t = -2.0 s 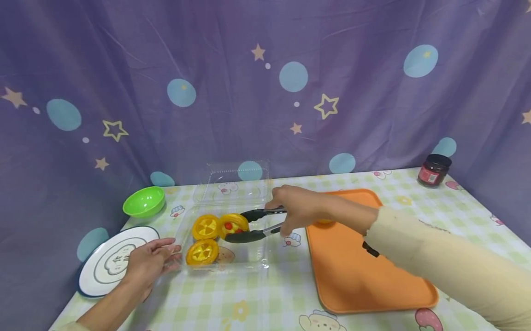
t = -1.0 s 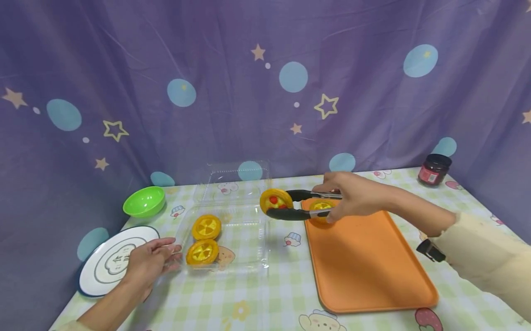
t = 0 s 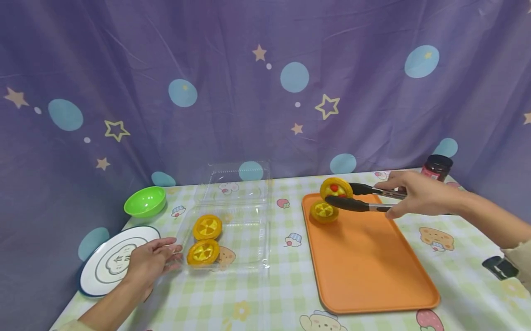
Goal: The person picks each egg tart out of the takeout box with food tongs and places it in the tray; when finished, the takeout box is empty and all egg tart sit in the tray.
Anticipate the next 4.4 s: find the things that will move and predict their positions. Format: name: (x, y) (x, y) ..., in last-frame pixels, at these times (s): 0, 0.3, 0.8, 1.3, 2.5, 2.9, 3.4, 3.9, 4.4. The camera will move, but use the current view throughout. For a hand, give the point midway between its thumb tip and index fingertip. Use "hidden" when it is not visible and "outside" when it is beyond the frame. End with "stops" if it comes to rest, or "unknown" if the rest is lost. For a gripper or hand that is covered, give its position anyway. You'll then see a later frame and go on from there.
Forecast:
black and steel food tongs: (374, 200) (386, 203) (390, 215) (392, 221) (383, 202) (363, 194) (323, 191) (289, 201) (269, 208)
egg tart with red topping: (336, 191) (349, 194) (354, 208) (355, 212) (360, 209) stops
right hand: (374, 204) (385, 207) (389, 218) (389, 224) (381, 204) (360, 196) (321, 192) (286, 200) (266, 208)

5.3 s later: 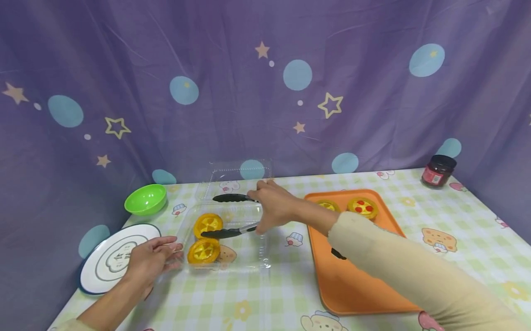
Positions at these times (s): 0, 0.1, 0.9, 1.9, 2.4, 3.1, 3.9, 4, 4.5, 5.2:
black and steel food tongs: (251, 214) (250, 214) (240, 220) (233, 227) (235, 229) (235, 231) (233, 228) (234, 228) (236, 225) (245, 209)
yellow egg tart: (208, 225) (208, 225) (208, 225) (208, 225) (206, 227) (206, 226) (206, 226) (206, 226) (209, 223) (214, 206)
right hand: (245, 214) (245, 215) (236, 220) (229, 235) (229, 235) (230, 240) (231, 235) (232, 234) (239, 230) (244, 211)

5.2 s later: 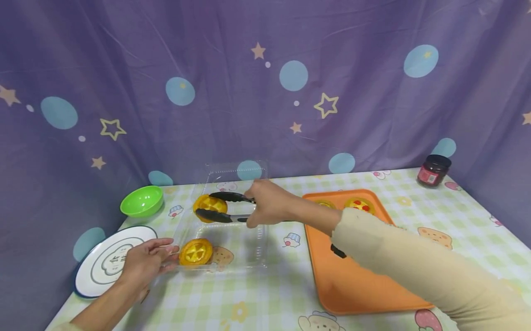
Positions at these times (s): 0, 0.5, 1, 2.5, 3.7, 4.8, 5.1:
black and steel food tongs: (241, 210) (261, 207) (299, 205) (369, 255) (311, 217) (236, 236) (233, 238)
yellow egg tart: (210, 208) (228, 204) (264, 201) (330, 247) stops
right hand: (240, 212) (262, 208) (302, 208) (370, 258) (312, 219) (235, 235) (230, 238)

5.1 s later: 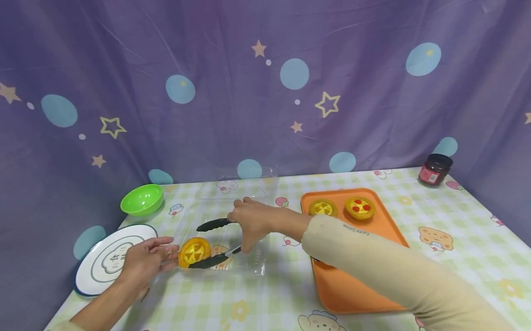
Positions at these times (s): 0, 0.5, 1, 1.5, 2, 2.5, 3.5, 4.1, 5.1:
black and steel food tongs: (233, 237) (233, 240) (233, 240) (243, 231) (262, 218) (298, 215) (387, 227) (420, 249) (423, 231)
yellow egg tart: (194, 252) (194, 253) (194, 253) (204, 242) (216, 225) (247, 218) (334, 220) (367, 240) (368, 242)
right hand: (231, 237) (231, 240) (230, 239) (241, 230) (260, 218) (296, 216) (386, 230) (422, 251) (422, 234)

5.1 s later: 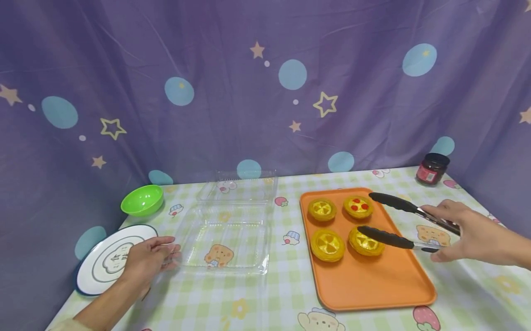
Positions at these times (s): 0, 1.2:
black and steel food tongs: (420, 229) (453, 236)
right hand: (419, 231) (448, 233)

